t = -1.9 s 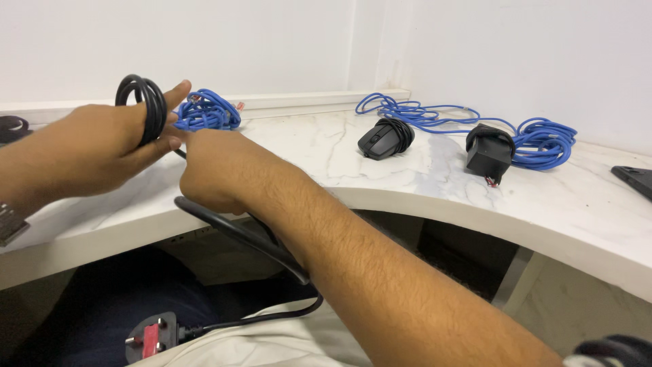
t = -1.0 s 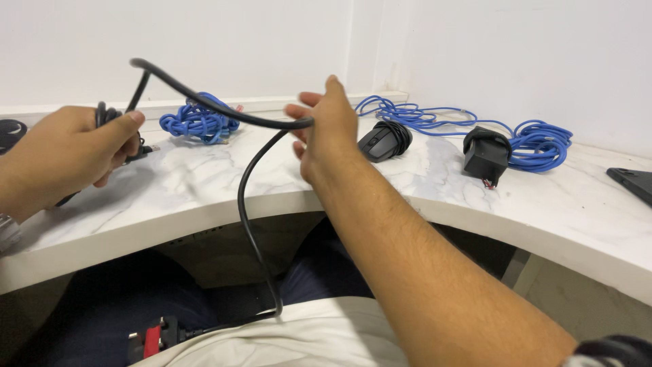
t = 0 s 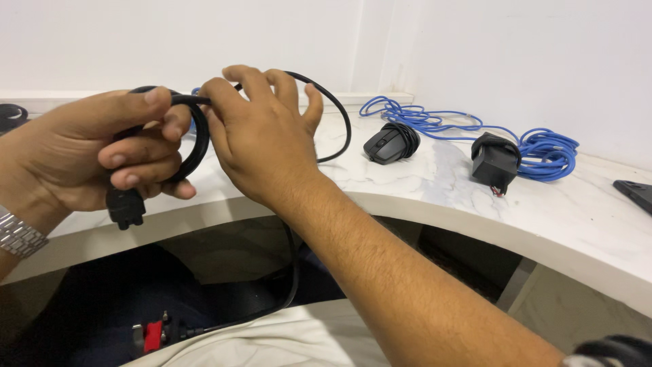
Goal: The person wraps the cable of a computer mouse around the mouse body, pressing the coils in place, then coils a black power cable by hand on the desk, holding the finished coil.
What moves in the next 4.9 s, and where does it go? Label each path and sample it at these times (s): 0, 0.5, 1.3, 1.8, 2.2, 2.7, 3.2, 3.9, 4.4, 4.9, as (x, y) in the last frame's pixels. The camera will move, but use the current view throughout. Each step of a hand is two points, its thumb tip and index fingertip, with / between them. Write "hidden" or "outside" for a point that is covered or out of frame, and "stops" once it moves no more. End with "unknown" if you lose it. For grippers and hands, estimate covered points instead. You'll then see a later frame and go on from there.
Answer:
black power cable: (199, 122) (145, 119) (193, 130) (185, 91) (186, 87) (162, 77) (146, 62) (173, 124) (196, 120) (176, 67)
left hand: (161, 92)/(168, 134) (150, 51)/(214, 81) (192, 49)/(244, 126) (178, 29)/(237, 38) (193, 40)/(224, 3) (184, 37)/(207, 60) (170, 96)/(170, 54) (141, 67)/(106, 137) (166, 92)/(128, 156) (118, 6)/(88, 98)
right hand: (211, 116)/(206, 99) (207, 64)/(186, 70) (217, 36)/(185, 112) (227, 84)/(188, 113) (223, 83)/(191, 125) (194, 120)/(183, 138) (210, 163)/(203, 152) (198, 79)/(191, 70) (223, 33)/(214, 101) (189, 28)/(196, 112)

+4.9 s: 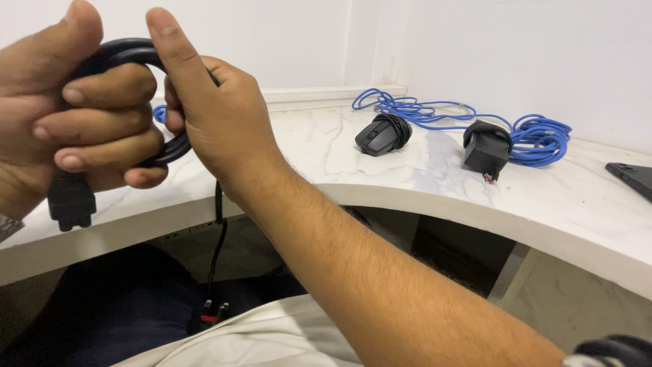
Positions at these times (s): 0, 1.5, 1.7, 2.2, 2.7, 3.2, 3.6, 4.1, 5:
black power cable: (153, 61) (158, 97) (131, 70) (105, 32) (151, 132) (135, 108) (154, 106) (158, 113) (150, 72)
left hand: outside/(62, 96) (146, 31)/(160, 66) (95, 1)/(122, 31) (142, 42)/(126, 67) (149, 92)/(147, 156) (114, 45)/(71, 125) (123, 19)/(135, 108) (149, 50)/(196, 59) outside/(135, 34)
right hand: (162, 19)/(178, 108) (200, 73)/(175, 111) (173, 102)/(170, 115) (148, 136)/(152, 143) (166, 44)/(166, 69) (181, 35)/(183, 92) (191, 40)/(191, 103) (202, 46)/(200, 102) (161, 153)/(166, 152)

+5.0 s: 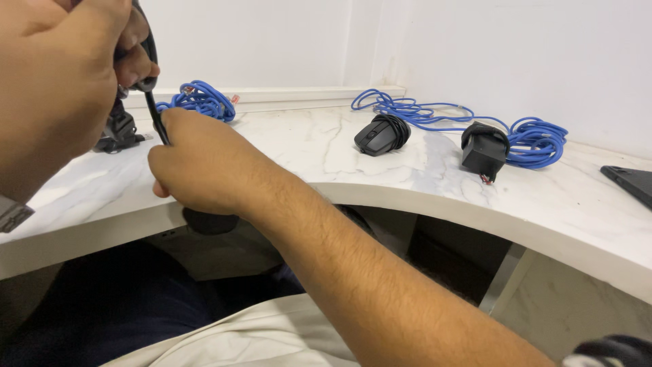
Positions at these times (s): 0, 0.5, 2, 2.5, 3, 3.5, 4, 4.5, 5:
black power cable: (146, 71) (147, 94) (156, 136) (179, 123) (196, 138) (206, 137) (212, 132) (220, 125) (247, 126)
left hand: outside/(131, 34) (162, 48)/(177, 43) (124, 50)/(144, 105) (159, 46)/(174, 102) (182, 60)/(183, 109) (192, 57)/(212, 99) (205, 71)/(196, 83) (199, 120)/(200, 119) (198, 97)/(206, 117)
right hand: (157, 152)/(162, 152) (148, 151)/(159, 180) (168, 50)/(232, 54) (206, 27)/(190, 87) (220, 53)/(206, 109) (213, 48)/(202, 106) (204, 48)/(205, 99) (224, 71)/(229, 106) (264, 77)/(267, 107)

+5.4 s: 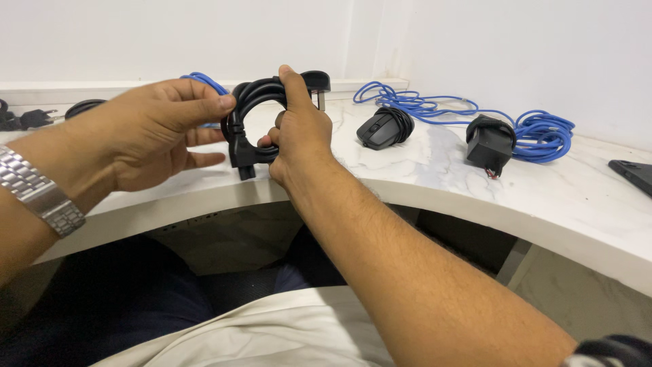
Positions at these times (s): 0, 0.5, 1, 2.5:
black power cable: (257, 117) (243, 117) (228, 119) (207, 105)
left hand: (229, 101)/(224, 112) (229, 105)/(243, 116) (215, 96)/(223, 79) (191, 82)/(201, 89)
right hand: (284, 68)/(281, 99) (273, 72)/(267, 100) (268, 82)/(249, 109) (200, 99)/(215, 95)

